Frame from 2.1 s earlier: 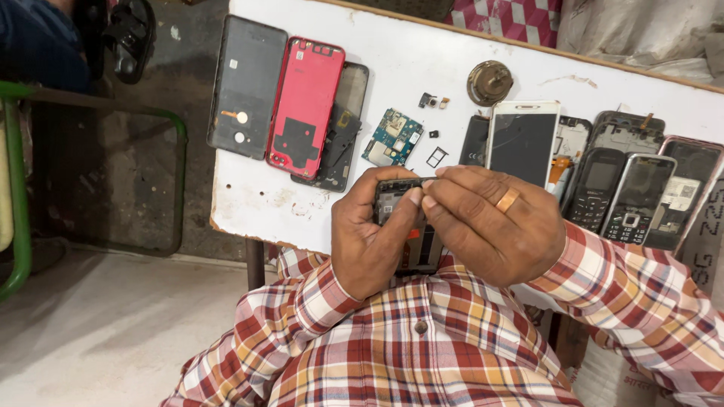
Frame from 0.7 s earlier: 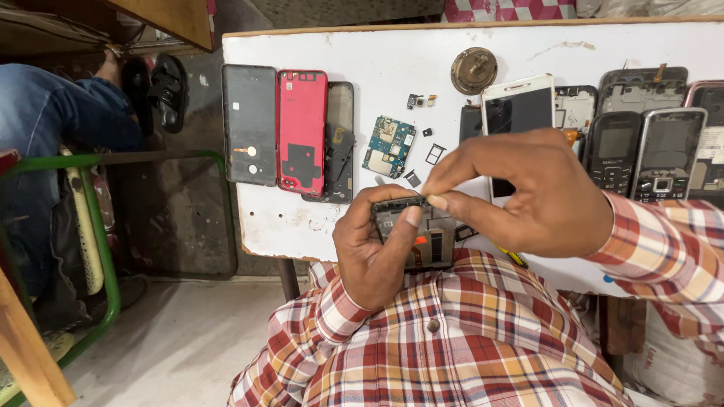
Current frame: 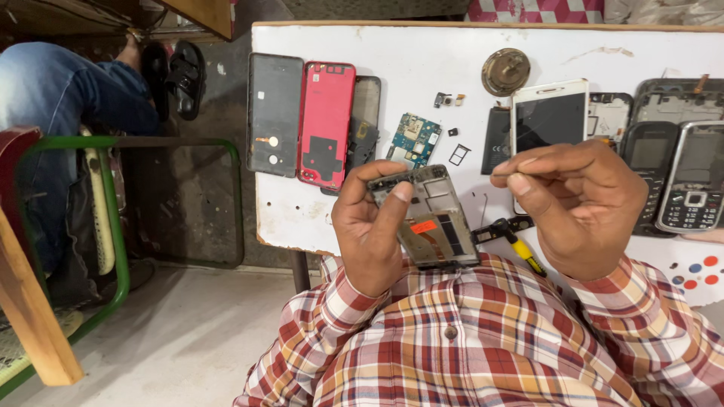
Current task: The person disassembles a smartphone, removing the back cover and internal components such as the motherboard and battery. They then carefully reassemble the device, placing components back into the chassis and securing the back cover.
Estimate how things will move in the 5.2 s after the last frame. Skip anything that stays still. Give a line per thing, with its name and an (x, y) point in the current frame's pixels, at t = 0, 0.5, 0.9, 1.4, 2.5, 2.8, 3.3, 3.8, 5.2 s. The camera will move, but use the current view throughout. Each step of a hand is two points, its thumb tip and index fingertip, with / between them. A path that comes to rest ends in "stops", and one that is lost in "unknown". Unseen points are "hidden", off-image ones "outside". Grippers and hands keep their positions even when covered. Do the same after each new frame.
opened smartphone chassis with orange sticker: (428, 218) (428, 214) (429, 205) (490, 223) (495, 249) (498, 253) (497, 253) (504, 244) (486, 228)
thin metal ejector pin: (493, 174) (476, 193) hidden hidden hidden hidden hidden hidden (530, 158)
left hand: (406, 188)/(400, 166) (400, 182)/(400, 163) (395, 177)/(394, 145) (410, 199)/(428, 185) (422, 220)/(430, 212) (423, 221)/(431, 215) (424, 239)/(434, 218) (426, 240)/(434, 217) (416, 229)/(423, 208)
right hand: (520, 175)/(529, 170) (495, 190)/(489, 183) (457, 220)/(458, 202) (503, 204)/(505, 206) (505, 229)/(495, 238) (506, 231)/(500, 236) (507, 237)/(506, 241) (528, 228)/(523, 221) (540, 156)/(546, 143)

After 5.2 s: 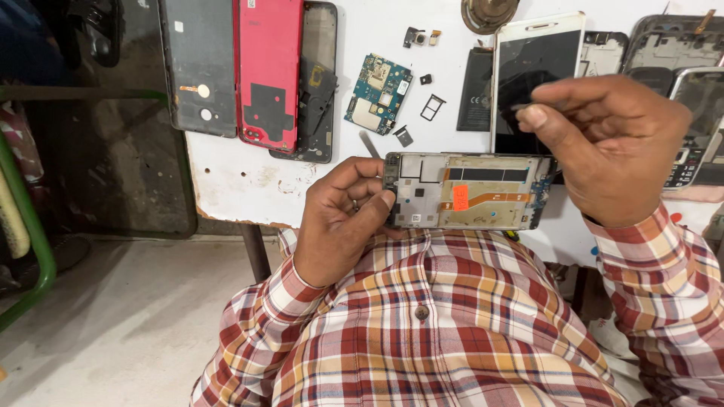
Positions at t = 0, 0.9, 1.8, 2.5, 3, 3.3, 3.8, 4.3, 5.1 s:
opened smartphone chassis with orange sticker: (467, 191) (461, 194) (463, 185) (469, 177) (472, 165) (471, 161) (469, 165) (479, 167) (467, 162)
thin metal ejector pin: (520, 106) hidden (410, 199) (410, 197) (408, 191) (406, 188) hidden hidden hidden
right hand: (532, 103)/(539, 87) (464, 213)/(458, 194) (419, 210)/(431, 211) (415, 204)/(430, 206) (419, 191)/(435, 195) (416, 200)/(427, 203) (423, 193)/(437, 191) (430, 188)/(444, 184) (425, 194)/(439, 197)

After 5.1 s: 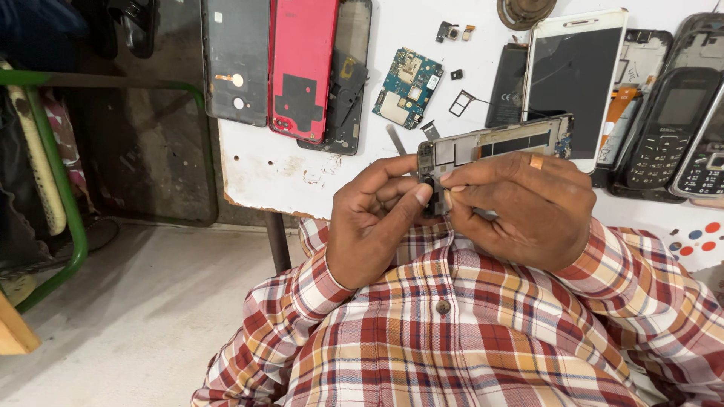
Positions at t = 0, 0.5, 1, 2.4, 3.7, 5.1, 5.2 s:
opened smartphone chassis with orange sticker: (494, 164) (495, 163) (495, 159) (496, 166) (504, 167) (516, 172) (516, 172)
left hand: (422, 193)/(428, 160) (423, 195)/(429, 163) (420, 192)/(424, 162) (425, 193)/(431, 161) (431, 197)/(434, 159) (433, 202)/(433, 178) (433, 201)/(434, 182)
right hand: (450, 194)/(464, 198) (450, 196)/(465, 201) (446, 192)/(454, 192) (443, 197)/(450, 193) (446, 202)/(450, 191) (461, 211)/(467, 203) (461, 208)/(469, 199)

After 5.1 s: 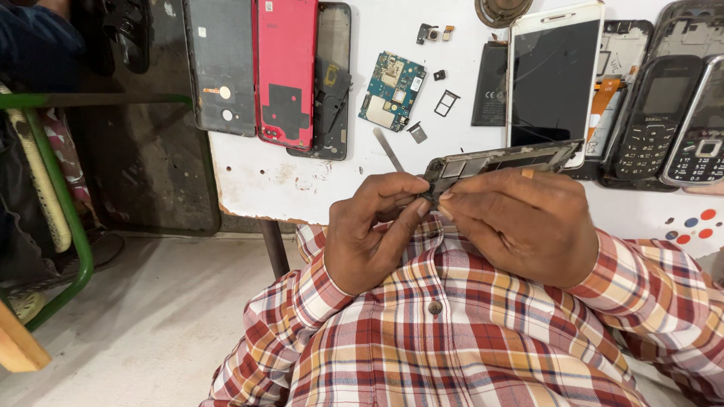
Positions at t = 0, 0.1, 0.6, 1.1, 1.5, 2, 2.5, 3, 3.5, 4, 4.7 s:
opened smartphone chassis with orange sticker: (501, 172) (501, 172) (480, 171) (479, 172) (473, 170) (473, 170) (477, 172) (475, 175) (449, 167) stops
thin metal ejector pin: hidden hidden (484, 166) (484, 168) (481, 165) (470, 160) (464, 160) (457, 161) (450, 162) (396, 181) (401, 191)
tiny black earpiece speaker: hidden hidden hidden (425, 186) (422, 193) (419, 192) (422, 195) (425, 199) (399, 187) hidden hidden
left hand: (420, 205)/(419, 182) (421, 204)/(420, 185) (418, 194)/(417, 181) (415, 196)/(413, 185) (407, 189)/(403, 156) (384, 172)/(398, 149) (399, 188)/(401, 142) (399, 192)/(401, 146) (382, 176)/(381, 146) (392, 195)/(397, 180) (347, 188)/(355, 189)
right hand: (448, 213)/(453, 204) (448, 210)/(455, 200) (497, 172)/(506, 166) (490, 176)/(500, 177) (489, 171)/(500, 172) (470, 191)/(484, 175) (427, 191)/(428, 177) (425, 171)/(427, 162) (469, 155)/(455, 151) (413, 183)/(406, 176) (412, 189)/(397, 185)

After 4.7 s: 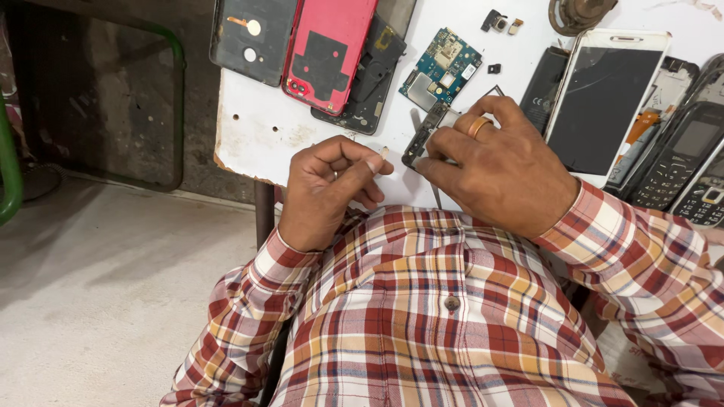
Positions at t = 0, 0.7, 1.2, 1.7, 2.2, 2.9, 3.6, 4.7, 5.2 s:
opened smartphone chassis with orange sticker: (464, 159) (464, 159) (464, 159) (464, 159) (464, 159) (464, 159) (464, 159) (464, 159) (477, 152)
thin metal ejector pin: (444, 171) (447, 182) (459, 180) (464, 185) hidden hidden hidden hidden hidden
tiny black earpiece speaker: hidden (464, 181) (462, 181) (461, 182) (460, 182) (451, 177) (461, 184) (447, 168) (396, 166)
left hand: (373, 159)/(379, 163) (420, 195)/(423, 189) (431, 186)/(433, 164) (428, 183)/(429, 163) (444, 185)/(447, 156) (431, 172)/(438, 148) (443, 192)/(446, 168) (431, 171)/(427, 148) (385, 170)/(381, 145)
right hand: (441, 174)/(426, 166) (476, 194)/(478, 180) (488, 185)/(489, 166) (489, 216)/(504, 206) (471, 195)/(474, 180) (468, 184)/(465, 172) (470, 196)/(471, 170) (471, 183)/(472, 166) (465, 206)/(464, 194)

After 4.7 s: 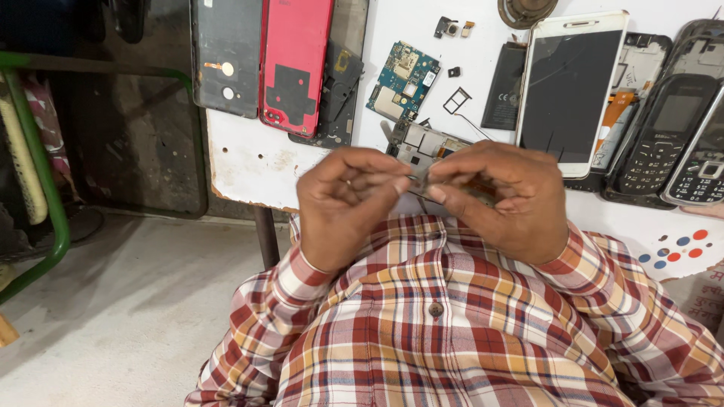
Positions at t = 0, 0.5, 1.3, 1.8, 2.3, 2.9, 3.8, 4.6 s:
tiny black earpiece speaker: (414, 179) (371, 179) (379, 176) (399, 184) (413, 188) hidden hidden hidden
left hand: (399, 183)/(392, 161) (361, 185)/(353, 161) (361, 178)/(368, 157) (385, 190)/(390, 160) (395, 192)/(396, 162) (399, 182)/(397, 165) (377, 154)/(381, 142) (438, 202)/(478, 124)
right hand: (439, 191)/(437, 175) (441, 212)/(438, 201) (429, 212)/(441, 205) (434, 197)/(434, 182) (430, 193)/(428, 180) (509, 146)/(520, 136) (515, 151)/(522, 148) (585, 138)/(601, 131)

